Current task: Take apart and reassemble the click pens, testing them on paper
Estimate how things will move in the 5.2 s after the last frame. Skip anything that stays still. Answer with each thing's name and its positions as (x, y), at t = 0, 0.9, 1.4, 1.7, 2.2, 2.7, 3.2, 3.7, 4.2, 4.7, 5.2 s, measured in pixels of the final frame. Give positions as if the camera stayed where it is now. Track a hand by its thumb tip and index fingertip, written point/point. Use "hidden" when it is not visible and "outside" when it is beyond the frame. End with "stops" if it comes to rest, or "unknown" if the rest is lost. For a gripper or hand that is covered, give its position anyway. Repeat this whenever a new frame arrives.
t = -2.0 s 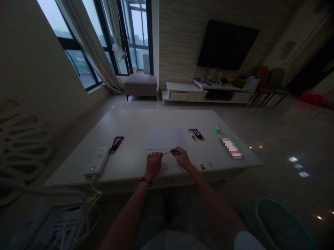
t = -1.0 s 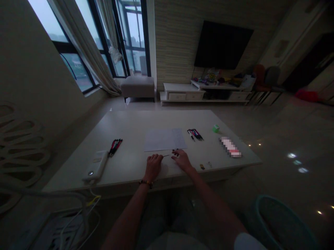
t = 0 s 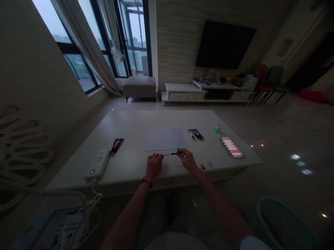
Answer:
black pen grip section: (175, 153) (167, 157) hidden hidden hidden hidden hidden hidden hidden hidden hidden
right hand: (178, 154)/(177, 153) (169, 157)/(168, 158) (168, 154)/(168, 159) (167, 155)/(168, 159) (167, 156)/(169, 159) (166, 156)/(168, 160) (167, 155)/(168, 159) (167, 156)/(169, 161) (168, 157)/(170, 161) (168, 159)/(170, 164) (179, 149)/(180, 148)

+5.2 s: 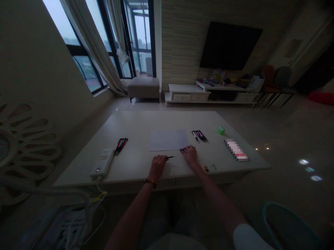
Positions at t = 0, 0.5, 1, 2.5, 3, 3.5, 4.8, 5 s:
black click pen: (168, 158) (168, 157) (169, 158) (170, 158) (171, 158) (171, 158) (193, 144) (188, 137)
black pen tip piece: (183, 149) (179, 155) (174, 158) hidden hidden hidden hidden hidden
left hand: (168, 160)/(168, 159) (168, 160)/(168, 158) (168, 161)/(169, 158) (168, 160)/(169, 159) (168, 161)/(169, 159) (168, 162)/(169, 160) (159, 153)/(159, 147) (159, 153)/(158, 147)
right hand: (182, 150)/(183, 149) (178, 156)/(177, 155) (171, 159)/(171, 158) (177, 157)/(176, 157) (174, 157)/(174, 161) (173, 156)/(175, 163) (202, 132)/(198, 139) (198, 126)/(196, 133)

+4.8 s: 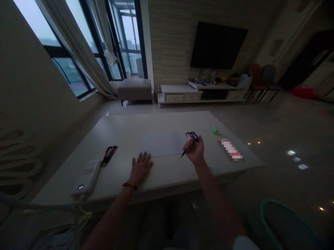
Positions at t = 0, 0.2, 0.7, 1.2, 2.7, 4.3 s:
black click pen: (187, 149) (182, 142) (178, 136) (179, 136) hidden hidden
right hand: (196, 137)/(192, 144) (191, 130)/(190, 137) (183, 125)/(180, 129) (174, 133)/(173, 135) unknown

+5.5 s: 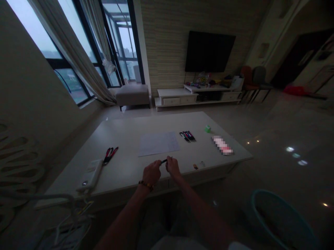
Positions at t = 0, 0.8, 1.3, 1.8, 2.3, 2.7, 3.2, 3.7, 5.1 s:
green click pen: (163, 161) (162, 161) (161, 160) (160, 161) (156, 160) (156, 161) stops
left hand: (157, 166)/(162, 165) (157, 164)/(160, 162) (156, 164)/(159, 162) (156, 163)/(159, 162) (154, 163)/(158, 158) (156, 163)/(158, 162) (155, 164)/(158, 162) (155, 164)/(158, 163) (160, 165)/(161, 162)

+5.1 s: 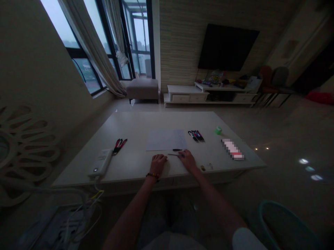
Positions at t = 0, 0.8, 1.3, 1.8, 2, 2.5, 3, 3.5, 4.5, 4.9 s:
thin ink refill: (174, 155) (173, 156) (172, 156) (170, 155) (170, 155) (170, 157) (168, 159) (165, 152) stops
left hand: (166, 161)/(167, 159) (141, 163)/(141, 158) (160, 156)/(162, 154) (161, 155)/(163, 154) (162, 157)/(164, 155) (165, 160)/(167, 159) (166, 161)/(168, 159) (161, 156)/(163, 156) stops
right hand: (179, 156)/(179, 154) (207, 162)/(207, 158) (176, 156)/(176, 156) (174, 154)/(175, 154) (175, 155)/(175, 155) (171, 157)/(172, 158) (167, 157)/(169, 159) (181, 149)/(180, 149) (179, 150)/(177, 150) (185, 151)/(183, 149)

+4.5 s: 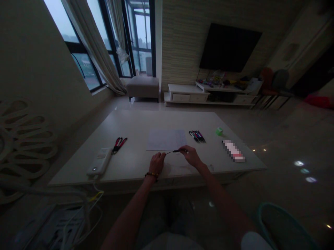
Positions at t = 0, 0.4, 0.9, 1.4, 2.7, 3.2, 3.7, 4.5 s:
black pen front section: (177, 151) (184, 149) (184, 153) (178, 152) (175, 155) (182, 153) (176, 155) (172, 158)
right hand: (181, 151)/(179, 151) (186, 151)/(184, 150) (180, 158)/(180, 157) (177, 153)/(174, 152) (173, 157)/(173, 150) (185, 155)/(184, 154) (179, 156)/(178, 155) (172, 156)/(172, 160)

